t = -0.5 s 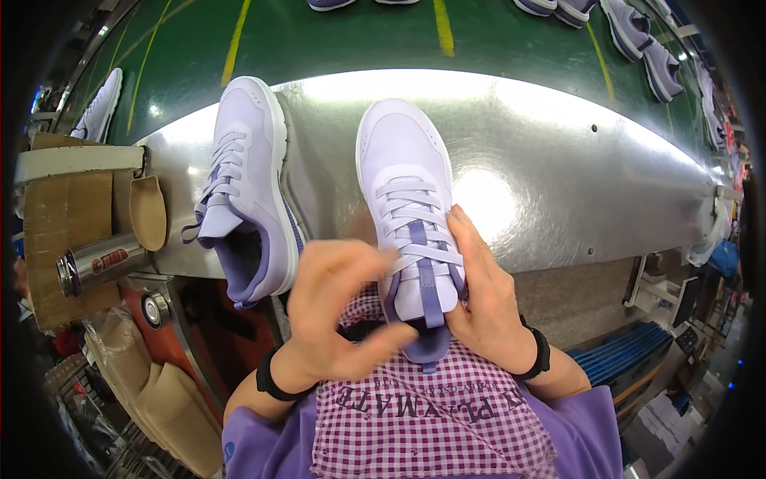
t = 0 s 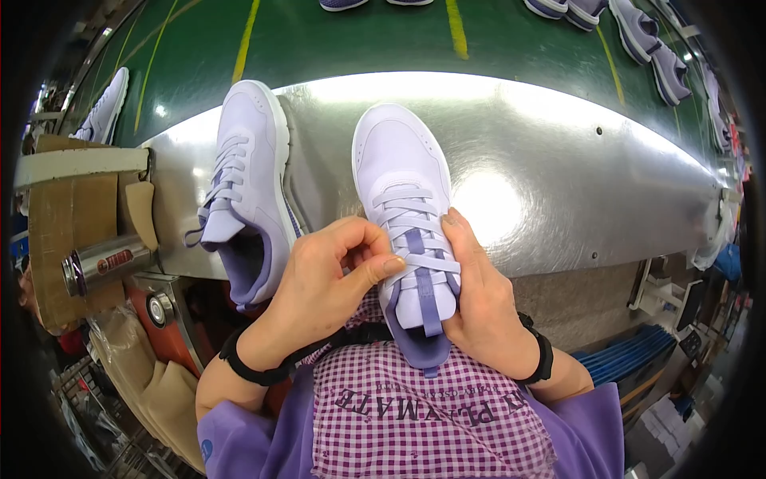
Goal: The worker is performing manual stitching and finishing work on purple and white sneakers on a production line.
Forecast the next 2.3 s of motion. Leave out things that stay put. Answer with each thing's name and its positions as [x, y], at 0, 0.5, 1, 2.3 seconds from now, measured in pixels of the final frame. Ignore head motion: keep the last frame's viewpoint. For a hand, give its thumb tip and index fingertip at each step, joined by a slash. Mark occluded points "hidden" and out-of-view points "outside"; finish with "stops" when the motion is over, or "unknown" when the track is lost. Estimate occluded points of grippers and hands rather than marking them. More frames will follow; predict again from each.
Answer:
lavender and white sneaker: [407, 225] [399, 221] [397, 224] [443, 185]
left hand: [394, 265]/[380, 256] [366, 261]/[351, 242] [390, 311]/[427, 280] [297, 306]/[243, 261]
right hand: [439, 284]/[452, 218] [430, 281]/[448, 215] [443, 282]/[446, 213] [485, 231]/[502, 165]

